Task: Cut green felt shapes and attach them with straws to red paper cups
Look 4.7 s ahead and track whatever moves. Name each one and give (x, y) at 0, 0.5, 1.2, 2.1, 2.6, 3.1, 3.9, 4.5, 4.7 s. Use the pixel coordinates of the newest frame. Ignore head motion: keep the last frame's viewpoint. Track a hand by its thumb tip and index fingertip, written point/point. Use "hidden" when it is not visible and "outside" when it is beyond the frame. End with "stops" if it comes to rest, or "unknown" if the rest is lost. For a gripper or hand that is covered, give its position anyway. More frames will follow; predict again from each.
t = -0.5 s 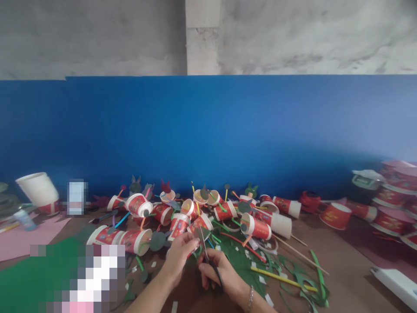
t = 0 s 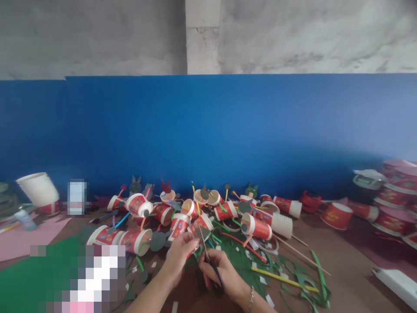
black-handled scissors: (208, 259) (208, 260) (208, 259) (209, 259) (209, 259) (207, 260) (206, 262) (216, 249) (216, 248)
small green felt piece: (203, 237) (203, 237) (203, 239) (203, 240) (203, 241) (201, 244) (200, 249) (204, 246) (205, 249)
left hand: (200, 240)/(195, 247) (201, 240)/(196, 247) (201, 244)/(196, 249) (201, 247)/(199, 250) (200, 239)/(196, 246) (199, 243)/(195, 246) (196, 247)/(191, 248) (198, 244)/(191, 246) (200, 249)/(195, 251)
right hand: (196, 263)/(202, 269) (196, 266)/(201, 270) (196, 266)/(201, 269) (197, 265)/(201, 268) (197, 264)/(201, 268) (196, 266)/(202, 272) (197, 270)/(203, 280) (205, 250)/(208, 253) (205, 248)/(211, 251)

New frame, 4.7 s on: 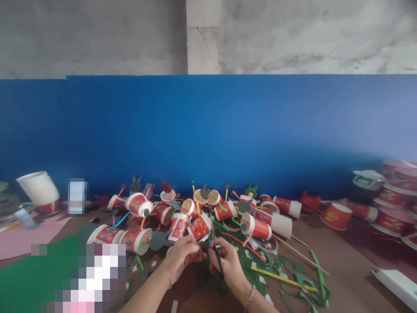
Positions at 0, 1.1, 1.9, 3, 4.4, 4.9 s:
black-handled scissors: (216, 247) (221, 244) (208, 254) stops
small green felt piece: (205, 248) (204, 241) (200, 234) (199, 235) (199, 240) (199, 242)
left hand: (200, 248)/(195, 250) (200, 242)/(197, 245) (199, 239)/(195, 247) (200, 239)/(194, 247) (199, 243)/(194, 246) (198, 245)/(195, 247)
right hand: (205, 247)/(211, 250) (210, 245)/(212, 245) (196, 262)/(199, 262) (196, 261)/(201, 266) (196, 263)/(201, 268) (197, 264)/(201, 270)

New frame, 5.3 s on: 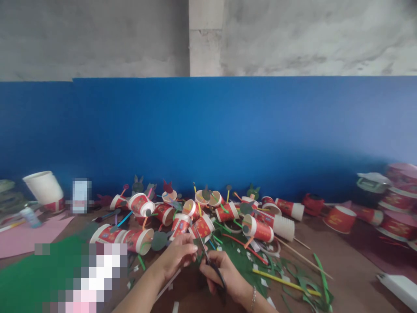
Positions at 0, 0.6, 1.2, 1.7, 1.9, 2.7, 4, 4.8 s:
black-handled scissors: (208, 259) (213, 254) (220, 244) (219, 246) (217, 246) (208, 258) stops
small green felt piece: (199, 247) (199, 238) (207, 248) (208, 245) (206, 243) (201, 237) stops
left hand: (198, 249)/(195, 249) (204, 245)/(203, 245) (204, 248)/(200, 252) (208, 245)/(204, 251) (205, 241)/(201, 249) (202, 240)/(199, 248) stops
right hand: (198, 266)/(202, 273) (202, 255)/(205, 263) (208, 244)/(212, 253) (208, 245)/(212, 252) (207, 247)/(209, 254) (197, 264)/(201, 268) stops

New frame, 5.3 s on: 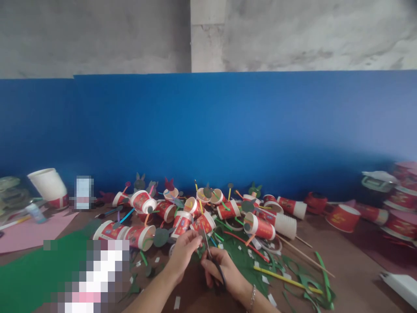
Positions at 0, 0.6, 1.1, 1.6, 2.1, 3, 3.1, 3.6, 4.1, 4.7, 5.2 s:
black-handled scissors: (210, 256) (210, 256) (210, 257) (210, 256) (210, 255) (210, 255) (210, 256) (209, 256) (209, 259) (224, 246) (235, 263)
small green felt piece: (202, 236) (202, 236) (203, 238) (203, 238) (204, 238) (203, 241) (203, 241) (201, 245) (200, 248) (205, 253) hidden
left hand: (202, 238)/(200, 243) (204, 239)/(201, 244) (203, 239)/(202, 244) (204, 241)/(202, 247) (205, 242)/(201, 247) (204, 239)/(201, 245) (204, 239)/(200, 245) (203, 243)/(201, 246) (200, 248)/(199, 248) (205, 253)/(200, 253) (202, 274)/(203, 269)
right hand: (199, 261)/(204, 266) (199, 261)/(203, 267) (199, 261)/(204, 267) (199, 260)/(204, 265) (200, 260)/(204, 265) (199, 260)/(204, 266) (199, 259)/(204, 266) (199, 262)/(204, 267) (200, 266)/(206, 274) (212, 247)/(217, 244) (242, 289)/(236, 261)

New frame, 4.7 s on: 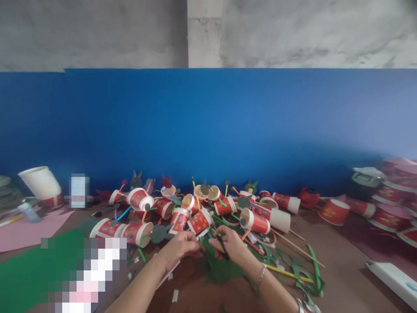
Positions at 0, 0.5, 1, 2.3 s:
black-handled scissors: (221, 241) (231, 256) (230, 250) (232, 250)
left hand: (202, 248)/(197, 248) (199, 268)/(200, 263) (204, 271)/(207, 266) (206, 250)/(211, 246)
right hand: (209, 242)/(214, 239) (238, 281)/(233, 255) (243, 260)/(235, 252) (212, 280)/(204, 272)

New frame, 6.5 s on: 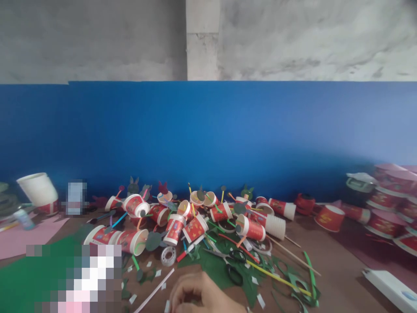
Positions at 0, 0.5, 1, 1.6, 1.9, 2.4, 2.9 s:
red paper cup with yellow straw: (195, 230) (195, 230) (195, 230) (199, 233) (193, 238) (199, 243) (198, 243)

